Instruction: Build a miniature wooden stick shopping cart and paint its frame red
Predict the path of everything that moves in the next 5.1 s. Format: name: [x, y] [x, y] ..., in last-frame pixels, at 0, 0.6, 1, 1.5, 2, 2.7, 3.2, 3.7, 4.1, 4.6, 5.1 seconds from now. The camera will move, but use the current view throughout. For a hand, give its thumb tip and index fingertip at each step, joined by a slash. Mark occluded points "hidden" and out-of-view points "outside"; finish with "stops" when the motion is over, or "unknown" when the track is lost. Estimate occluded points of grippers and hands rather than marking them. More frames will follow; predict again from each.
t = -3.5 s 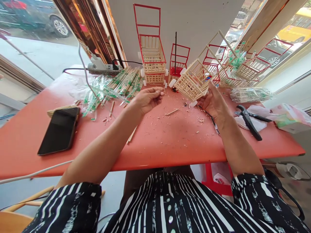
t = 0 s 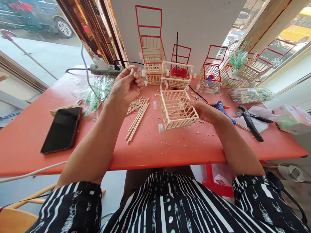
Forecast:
miniature wooden stick shopping cart: [177, 104] [183, 89] [188, 78] [184, 82] [184, 81] [209, 67] [176, 100] [176, 101] stops
left hand: [141, 68]/[135, 69] [154, 76]/[151, 79] [190, 116]/[192, 113] [191, 106]/[189, 104] [196, 112]/[190, 118] [160, 83]/[154, 94] [136, 91]/[136, 88] [144, 80]/[139, 100] [151, 99]/[150, 98] [147, 98]/[150, 97] [145, 98]/[151, 98]
right hand: [184, 102]/[182, 101] [189, 90]/[189, 91] [196, 85]/[194, 84] [189, 94]/[187, 82] [190, 91]/[187, 84] [222, 71]/[212, 70] [183, 99]/[181, 99] unknown

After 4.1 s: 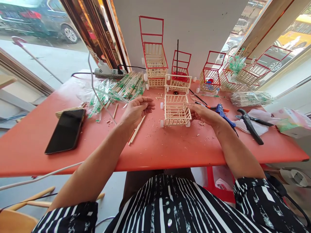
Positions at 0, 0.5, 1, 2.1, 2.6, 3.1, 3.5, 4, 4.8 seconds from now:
left hand: [153, 102]/[151, 101] [149, 101]/[151, 100] [147, 100]/[152, 101] [167, 85]/[167, 87] [168, 86]/[167, 88] [167, 88]/[167, 86] [167, 76]/[168, 77] [168, 75]/[167, 79] [168, 95]/[166, 97]
right hand: [182, 105]/[180, 109] [185, 100]/[186, 110] [198, 90]/[196, 102] [192, 88]/[190, 89] [186, 86]/[189, 90] [188, 84]/[188, 88] [191, 73]/[188, 79] [187, 75]/[187, 81] [184, 96]/[182, 97]

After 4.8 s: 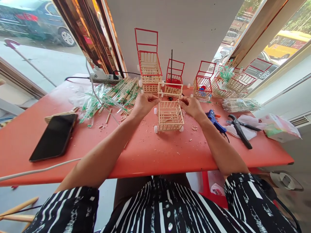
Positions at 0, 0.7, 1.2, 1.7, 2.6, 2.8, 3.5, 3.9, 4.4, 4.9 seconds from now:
left hand: [162, 101]/[159, 102] [149, 104]/[152, 100] [168, 116]/[163, 111] [163, 114]/[162, 111] [168, 117]/[167, 113] [170, 119]/[168, 113] [164, 113]/[164, 104] [151, 102]/[151, 98] [149, 101]/[150, 99] [150, 99]/[153, 106]
right hand: [177, 102]/[176, 103] [222, 114]/[218, 113] [210, 117]/[206, 115] [164, 116]/[162, 118] [168, 112]/[174, 117] [169, 111]/[176, 116] [173, 108]/[176, 117] [161, 122]/[168, 132] [178, 108]/[175, 109] [188, 54]/[185, 60]

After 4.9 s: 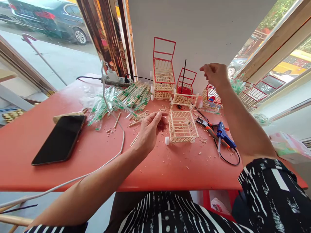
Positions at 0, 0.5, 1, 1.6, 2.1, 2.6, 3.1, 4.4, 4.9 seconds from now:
thin black paintbrush: [184, 76] [184, 75] [191, 72] [199, 80] [199, 81] [204, 82] [204, 82] [215, 106] [221, 106]
right hand: [203, 67]/[200, 72] [180, 73]/[184, 75] [189, 71]/[189, 73] [199, 78]/[198, 79] [199, 81]/[197, 82] [202, 80]/[202, 82] [201, 82]/[200, 83] [220, 103]/[213, 106] [225, 104]/[219, 105]

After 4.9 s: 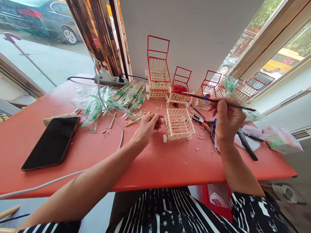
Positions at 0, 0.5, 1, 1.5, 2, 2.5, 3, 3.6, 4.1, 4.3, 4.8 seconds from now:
thin black paintbrush: [216, 101] [228, 101] [234, 103] [233, 104] [236, 104] [237, 105] [235, 106] [234, 107] stops
left hand: [162, 112]/[163, 119] [162, 113]/[163, 119] [162, 114]/[162, 118] [162, 114]/[162, 118] [162, 113]/[162, 118] [161, 114]/[161, 118] [162, 113]/[162, 118] [162, 113]/[162, 118] [163, 115]/[164, 119] [164, 117]/[164, 118] [163, 120]/[163, 116]
right hand: [219, 99]/[214, 101] [230, 99]/[225, 101] [236, 100]/[229, 102] [235, 101]/[228, 102] [237, 100]/[231, 102] [237, 100]/[231, 103] [236, 102]/[229, 103] [232, 105]/[225, 104] stops

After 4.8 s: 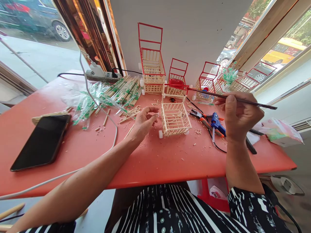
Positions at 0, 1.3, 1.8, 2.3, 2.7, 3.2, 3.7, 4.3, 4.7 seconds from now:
thin black paintbrush: [231, 98] [232, 99] [227, 101] [229, 99] [232, 99] [216, 101] [223, 101] [225, 101] [220, 101]
right hand: [228, 96]/[220, 96] [230, 96]/[221, 97] [226, 97]/[218, 99] [229, 95]/[221, 97] [231, 94]/[223, 97] [216, 99]/[211, 100] [222, 98]/[215, 99] stops

